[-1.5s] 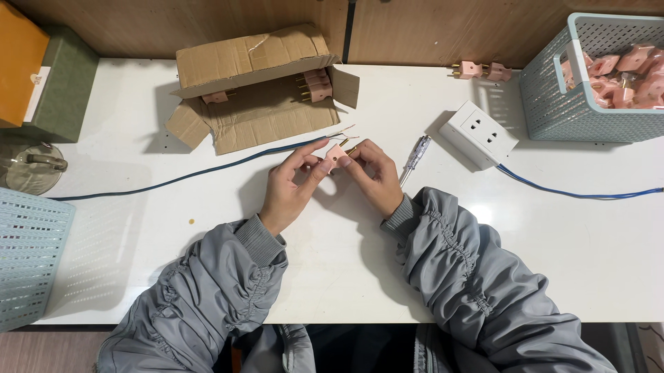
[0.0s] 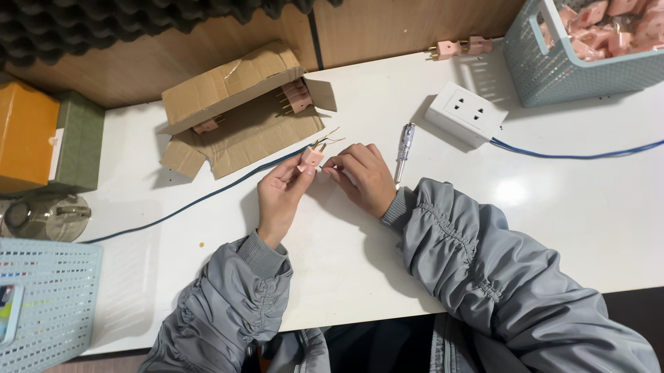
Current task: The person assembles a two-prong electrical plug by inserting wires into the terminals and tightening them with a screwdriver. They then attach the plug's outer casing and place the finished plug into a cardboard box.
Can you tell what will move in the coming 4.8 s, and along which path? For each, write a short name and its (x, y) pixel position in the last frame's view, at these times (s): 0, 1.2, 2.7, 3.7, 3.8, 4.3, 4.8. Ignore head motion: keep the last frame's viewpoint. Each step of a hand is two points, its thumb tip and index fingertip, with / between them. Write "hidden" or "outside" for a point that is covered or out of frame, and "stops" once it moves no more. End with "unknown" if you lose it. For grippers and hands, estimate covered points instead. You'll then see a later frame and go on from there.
pink two-prong plug: (311, 157) (295, 150) (322, 164) (326, 168) (326, 167) (327, 167) (320, 167)
clear-handled tester screwdriver: (404, 152) (404, 156) (365, 182) (366, 187) (366, 186) (365, 188) (361, 189)
left hand: (312, 170)/(307, 152) (296, 163)/(293, 148) (322, 179)/(317, 168) (326, 181)/(320, 170) (326, 181)/(321, 169) (327, 181)/(320, 172) (325, 182)/(314, 174)
right hand: (327, 170)/(329, 165) (399, 152)/(381, 148) (366, 185)/(369, 178) (366, 187)/(367, 181) (367, 187)/(368, 182) (366, 188)/(369, 187) (364, 193)/(370, 186)

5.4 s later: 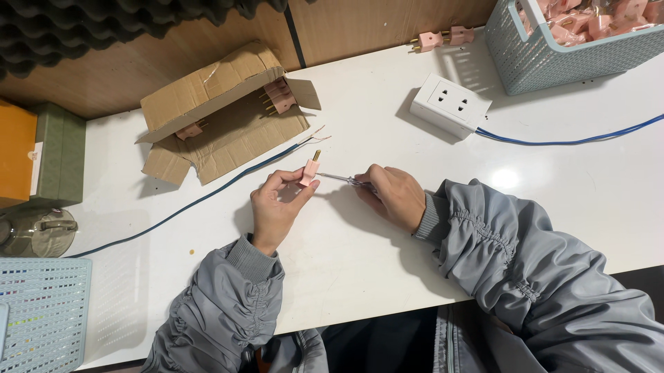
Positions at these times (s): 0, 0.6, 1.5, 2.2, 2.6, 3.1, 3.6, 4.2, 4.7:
left hand: (315, 187)/(302, 178) (315, 186)/(299, 178) (316, 186)/(306, 181) (312, 186)/(301, 184) (309, 177)/(302, 163) (312, 180)/(307, 168) (316, 185)/(306, 177) stops
right hand: (359, 189)/(361, 180) (357, 185)/(359, 177) (357, 190)/(360, 181) (352, 194)/(356, 181) (350, 188)/(352, 177) (352, 188)/(349, 178) (354, 191)/(347, 182) (355, 192)/(357, 187) (356, 195)/(353, 189)

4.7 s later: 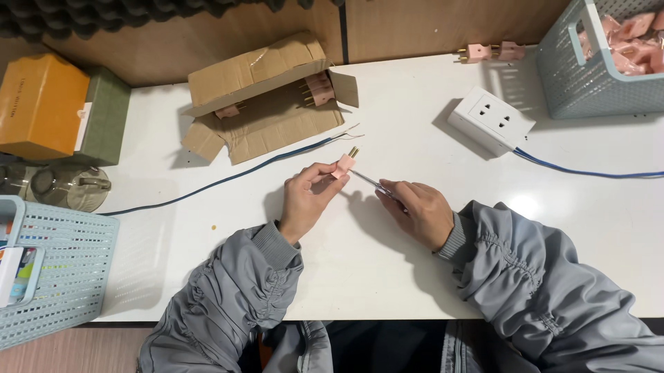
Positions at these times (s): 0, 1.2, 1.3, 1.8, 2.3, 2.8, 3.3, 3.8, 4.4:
right hand: (384, 196)/(381, 189) (383, 191)/(381, 182) (383, 191)/(382, 183) (386, 192)/(383, 182) (386, 192)/(382, 181) (385, 191)/(387, 182) stops

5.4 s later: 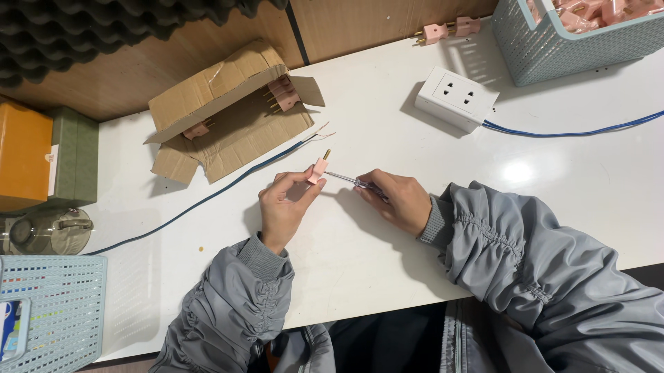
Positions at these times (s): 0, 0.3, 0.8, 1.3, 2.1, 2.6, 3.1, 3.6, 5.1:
pink two-prong plug: (320, 169) (319, 170) (320, 171) (299, 156) (335, 181) (315, 168) (304, 164) (307, 164) (336, 182)
clear-handled tester screwdriver: (361, 183) (361, 184) (362, 185) (382, 131) (385, 137) stops
left hand: (323, 184)/(312, 178) (321, 184)/(313, 177) (321, 186)/(312, 173) (290, 165)/(295, 156) (331, 199)/(324, 170) (319, 183)/(314, 165) (307, 175)/(303, 162) (312, 177)/(304, 166) (334, 195)/(334, 169)
right hand: (362, 190)/(362, 182) (358, 187)/(358, 187) (356, 187)/(355, 196) (392, 140)/(387, 127) (350, 191)/(345, 164) (354, 181)/(347, 163) (380, 160)/(389, 208) (379, 158)/(392, 209) (353, 183)/(350, 179)

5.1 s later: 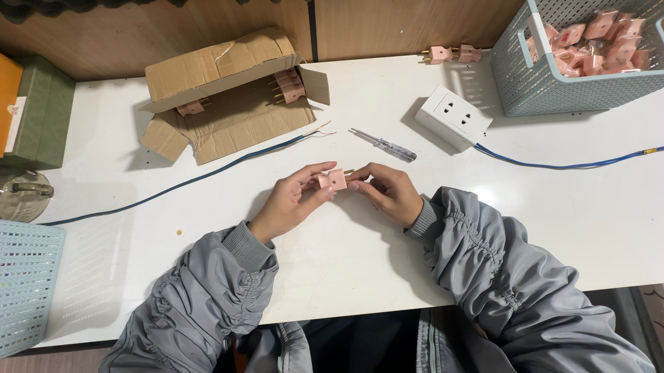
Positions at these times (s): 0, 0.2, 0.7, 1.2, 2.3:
pink two-prong plug: (335, 180) (330, 177) (305, 162) stops
left hand: (333, 192)/(335, 167) (331, 188)/(333, 173) (317, 171)/(308, 159) (312, 176)/(306, 160) (314, 180)/(305, 157)

